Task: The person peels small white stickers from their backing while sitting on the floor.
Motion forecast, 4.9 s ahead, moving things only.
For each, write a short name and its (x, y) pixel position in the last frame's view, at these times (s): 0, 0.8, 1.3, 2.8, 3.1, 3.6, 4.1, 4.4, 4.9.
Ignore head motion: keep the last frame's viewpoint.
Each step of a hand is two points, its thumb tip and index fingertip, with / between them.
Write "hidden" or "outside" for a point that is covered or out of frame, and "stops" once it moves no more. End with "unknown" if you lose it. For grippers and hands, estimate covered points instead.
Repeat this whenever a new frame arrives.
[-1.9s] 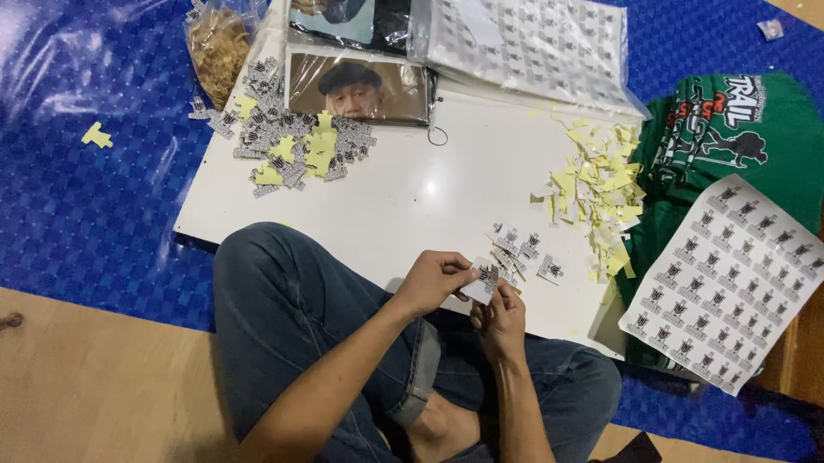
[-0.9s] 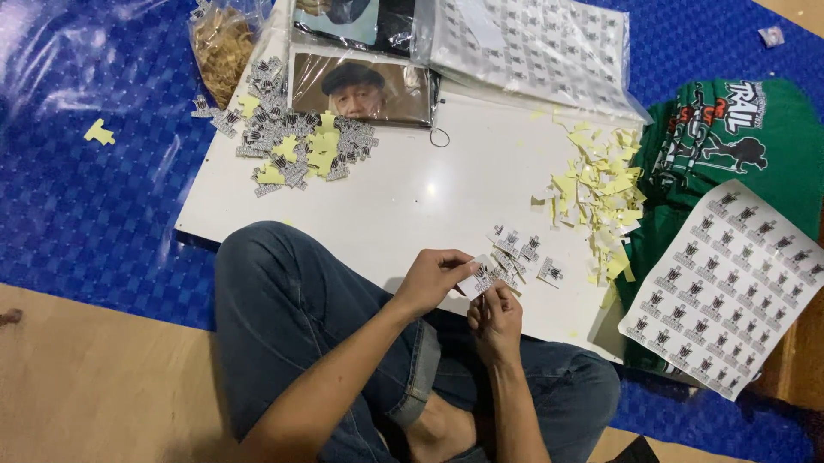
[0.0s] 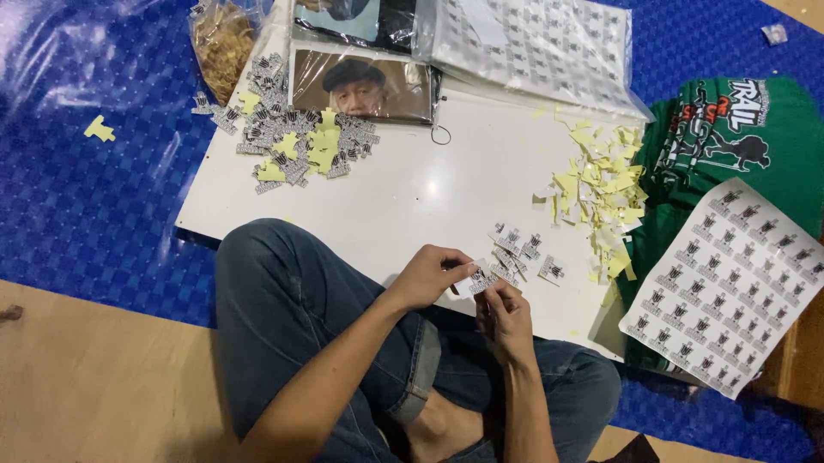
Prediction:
small white printed sticker: (475, 279) (475, 280) (475, 281) (471, 272) (466, 258) (466, 255) (463, 256) stops
small black snips: (485, 296) (484, 298) (483, 297) (484, 280) (483, 277) (480, 277) stops
left hand: (472, 267)/(477, 266) (473, 273)/(477, 271) (473, 273)/(477, 272) (471, 278)/(469, 260) (473, 259)/(476, 251) (476, 264)/(472, 250) (473, 268)/(471, 258) stops
right hand: (488, 286)/(486, 299) (486, 286)/(483, 294) (484, 286)/(480, 292) (490, 282)/(484, 289) (485, 279)/(478, 284) (484, 283)/(478, 291) (480, 284)/(472, 294) stops

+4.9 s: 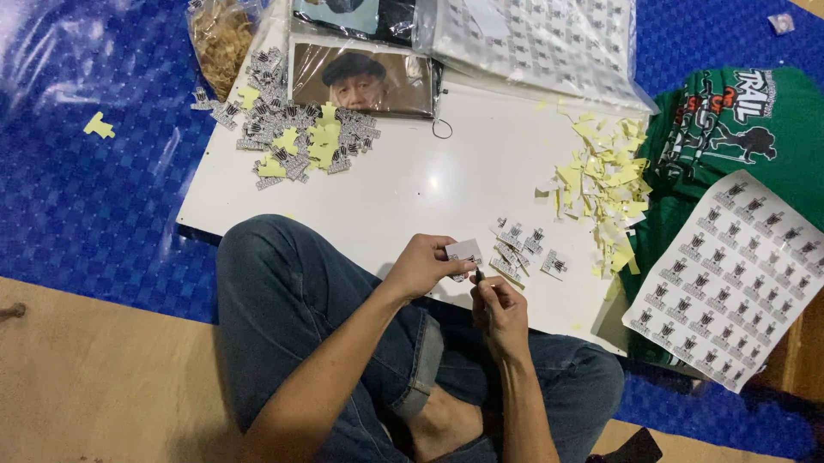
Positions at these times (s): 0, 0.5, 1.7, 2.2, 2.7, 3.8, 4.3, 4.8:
small white printed sticker: (463, 256) (468, 257) (471, 261) (472, 264) (474, 266) (483, 277) (483, 282) (480, 284)
small black snips: (478, 277) (482, 276) (485, 278) (488, 279) (487, 280) (489, 294) stops

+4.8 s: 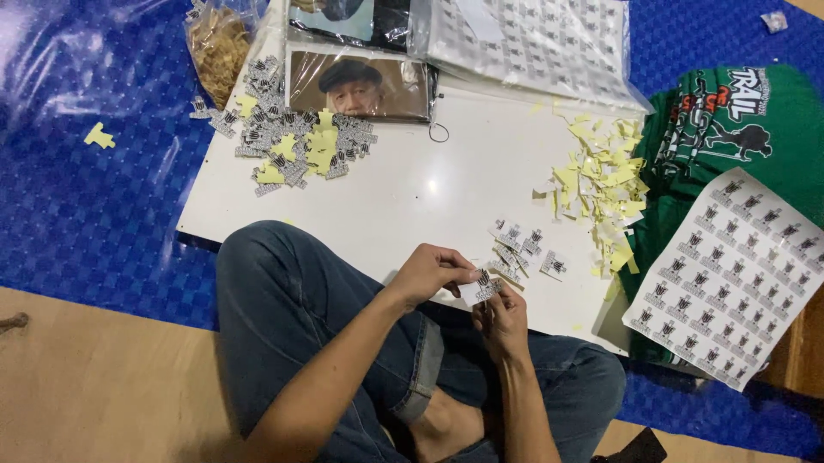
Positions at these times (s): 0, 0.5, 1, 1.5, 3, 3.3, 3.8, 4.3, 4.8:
small white printed sticker: (478, 286) (475, 287) (474, 283) (472, 281) (467, 268) (466, 267) (463, 263) stops
small black snips: (487, 301) (488, 301) (489, 293) (490, 290) (484, 277) stops
left hand: (476, 277)/(475, 271) (471, 277)/(473, 273) (478, 272)/(481, 267) (477, 278)/(475, 269) (478, 271)/(478, 266) (473, 271)/(474, 265) (477, 269)/(478, 266) (472, 272)/(474, 266) (476, 264)/(474, 254)

